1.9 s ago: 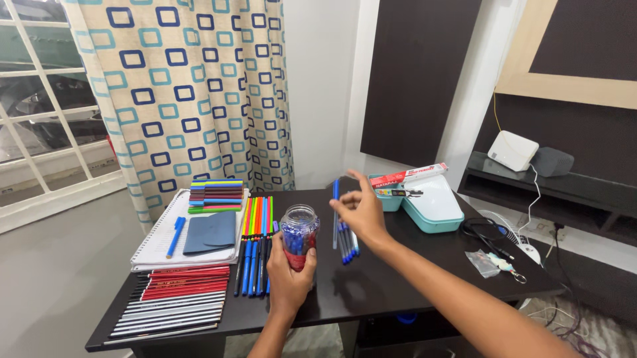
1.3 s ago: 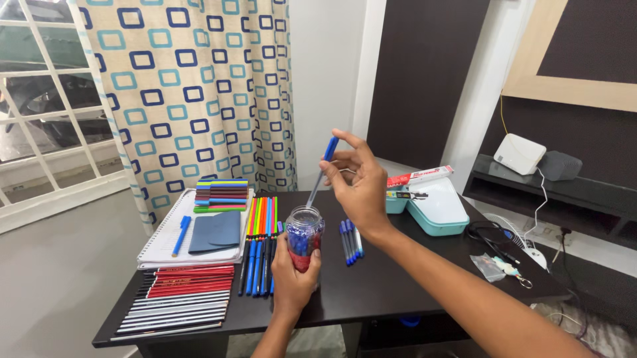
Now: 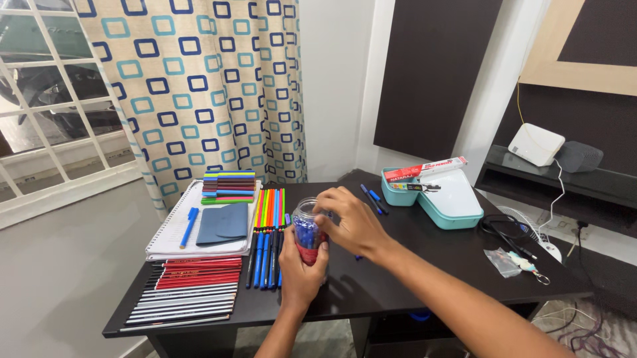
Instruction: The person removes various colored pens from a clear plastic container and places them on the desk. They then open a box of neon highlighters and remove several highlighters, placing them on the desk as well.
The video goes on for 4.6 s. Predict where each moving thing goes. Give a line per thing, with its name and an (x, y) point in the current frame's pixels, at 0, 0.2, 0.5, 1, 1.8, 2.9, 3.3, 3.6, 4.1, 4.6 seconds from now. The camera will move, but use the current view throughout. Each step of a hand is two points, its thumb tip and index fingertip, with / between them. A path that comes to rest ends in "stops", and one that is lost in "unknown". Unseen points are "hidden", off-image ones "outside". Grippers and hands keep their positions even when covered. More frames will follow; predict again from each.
clear plastic pen jar with red label: (309, 237) (309, 236) (309, 234) (305, 234) (306, 235) (323, 241) (322, 242) (322, 240) (319, 241) (305, 235)
green-capped pen: hidden hidden hidden (328, 239) (340, 230) (324, 186) (318, 215) (318, 214) hidden hidden
left hand: (325, 244)/(306, 227) (325, 243)/(306, 225) (323, 242)/(300, 223) (319, 241)/(297, 225) (321, 243)/(299, 226) (340, 251)/(322, 234) (341, 249)/(323, 235) (341, 249)/(324, 235) (340, 249)/(322, 235) (324, 243)/(301, 227)
right hand: (312, 220)/(318, 211) (313, 208)/(318, 211) (329, 187)/(318, 195) (324, 224)/(326, 220) (336, 228)/(342, 214) (323, 183)/(324, 151) (318, 205)/(314, 197) (330, 198)/(323, 199) (324, 214)/(320, 216) (343, 173)/(330, 182)

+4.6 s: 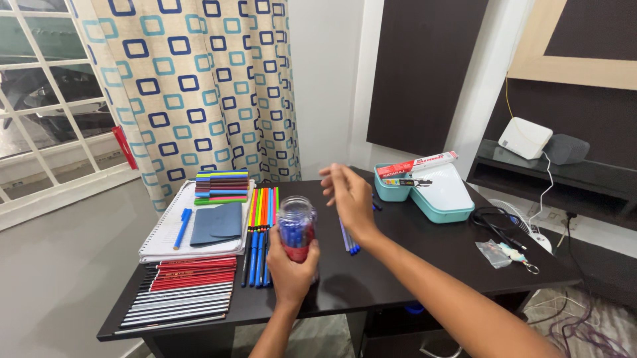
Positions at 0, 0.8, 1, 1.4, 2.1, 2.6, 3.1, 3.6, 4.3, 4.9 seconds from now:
clear plastic pen jar with red label: (297, 233) (292, 232) (293, 233) (296, 231) (299, 235) (297, 236) (298, 236) (298, 237) (311, 244) (312, 243)
green-capped pen: hidden (316, 228) (321, 232) (336, 208) (305, 187) hidden hidden hidden hidden hidden
left hand: (315, 240)/(293, 226) (312, 237)/(283, 221) (312, 238)/(284, 221) (315, 238)/(290, 223) (318, 242)/(297, 222) (319, 241)/(297, 222) (320, 240)/(298, 223) (317, 240)/(297, 222) (326, 248)/(317, 232) (325, 246)/(316, 228)
right hand: (333, 170)/(320, 180) (313, 232)/(317, 229) (313, 237)/(323, 229) (332, 214)/(347, 171) (302, 188)/(304, 147) (301, 217)/(297, 207) (309, 223)/(304, 212) (294, 221)/(304, 219) (315, 222)/(315, 216) (310, 232)/(309, 222)

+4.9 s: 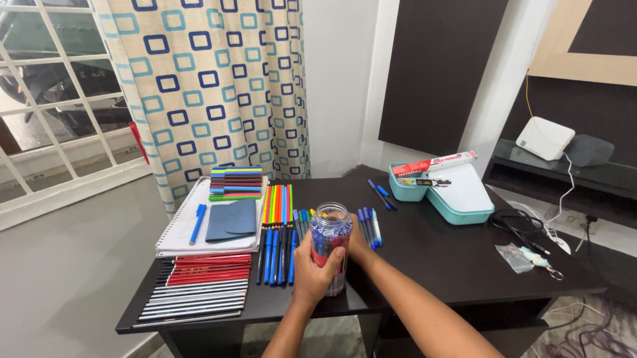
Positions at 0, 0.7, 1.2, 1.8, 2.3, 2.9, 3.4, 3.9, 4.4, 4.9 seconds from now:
yellow-capped pen: hidden (345, 246) (380, 173) (333, 188) (327, 209) (329, 217) (329, 221) hidden hidden hidden
right hand: (326, 231)/(325, 220) (327, 232)/(328, 227) (378, 173)/(390, 125) (331, 195)/(335, 150) (327, 212)/(326, 177) (332, 215)/(329, 197) (345, 221)/(335, 217) (344, 221)/(335, 219) (359, 203)/(342, 205) (328, 228)/(329, 223)

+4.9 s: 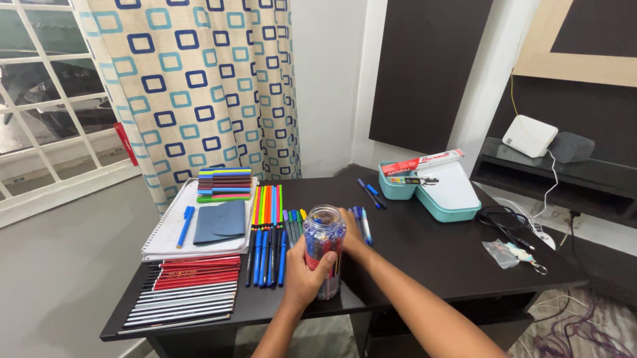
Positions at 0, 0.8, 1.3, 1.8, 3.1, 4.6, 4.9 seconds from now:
clear plastic pen jar with red label: (324, 246) (321, 244) (317, 241) (318, 239) stops
pair of yellow-capped pens: (306, 223) (318, 225) (334, 205) (346, 207) (363, 178) (332, 181) (353, 181)
left hand: (335, 252)/(328, 234) (332, 251)/(327, 236) (331, 245)/(321, 230) (342, 247)/(318, 224) stops
right hand: (318, 227)/(319, 223) (321, 229)/(322, 221) (331, 214)/(336, 199) (343, 209)/(342, 197) (366, 171)/(376, 151) (325, 173)/(333, 147) (353, 172)/(359, 161)

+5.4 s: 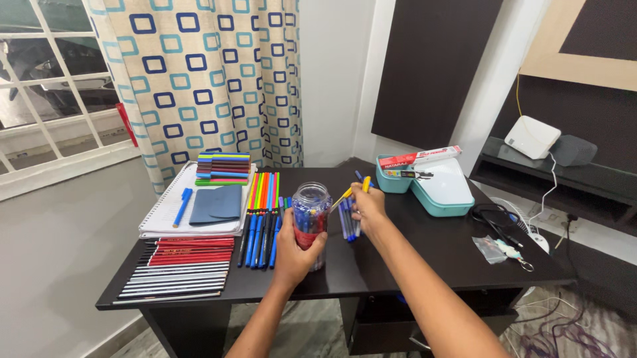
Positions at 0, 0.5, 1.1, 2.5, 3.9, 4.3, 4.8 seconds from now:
clear plastic pen jar with red label: (311, 221) (311, 221) (313, 220) (350, 233) (343, 229) (352, 231) (351, 231)
pair of yellow-capped pens: (351, 198) (336, 215) hidden (329, 211) stops
blue jar lid: hidden hidden hidden (409, 295) (427, 210) (400, 212) (390, 213)
left hand: (326, 232)/(306, 209) (326, 234)/(309, 211) (329, 233)/(312, 212) (345, 257)/(342, 214) (343, 253)/(332, 210) (341, 255)/(341, 213) (337, 252)/(338, 215)
right hand: (351, 186)/(350, 189) (329, 212)/(338, 201) (344, 215)/(339, 197) (392, 302)/(405, 311) (392, 221)/(408, 202) (389, 209)/(404, 211) (386, 217)/(387, 200)

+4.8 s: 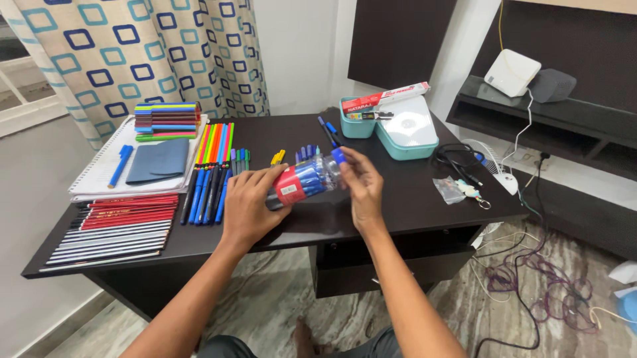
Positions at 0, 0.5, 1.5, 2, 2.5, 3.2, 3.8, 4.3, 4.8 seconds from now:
blue jar lid: (339, 160) (332, 165) (332, 168) (331, 166) (325, 159) (342, 187) stops
right hand: (339, 165)/(341, 147) (332, 172)/(334, 152) (355, 158)/(337, 155) (344, 161)/(333, 152) (349, 163)/(339, 188) (340, 162)/(345, 181) (341, 166)/(345, 181) (339, 169)/(337, 173) (340, 164)/(339, 177)

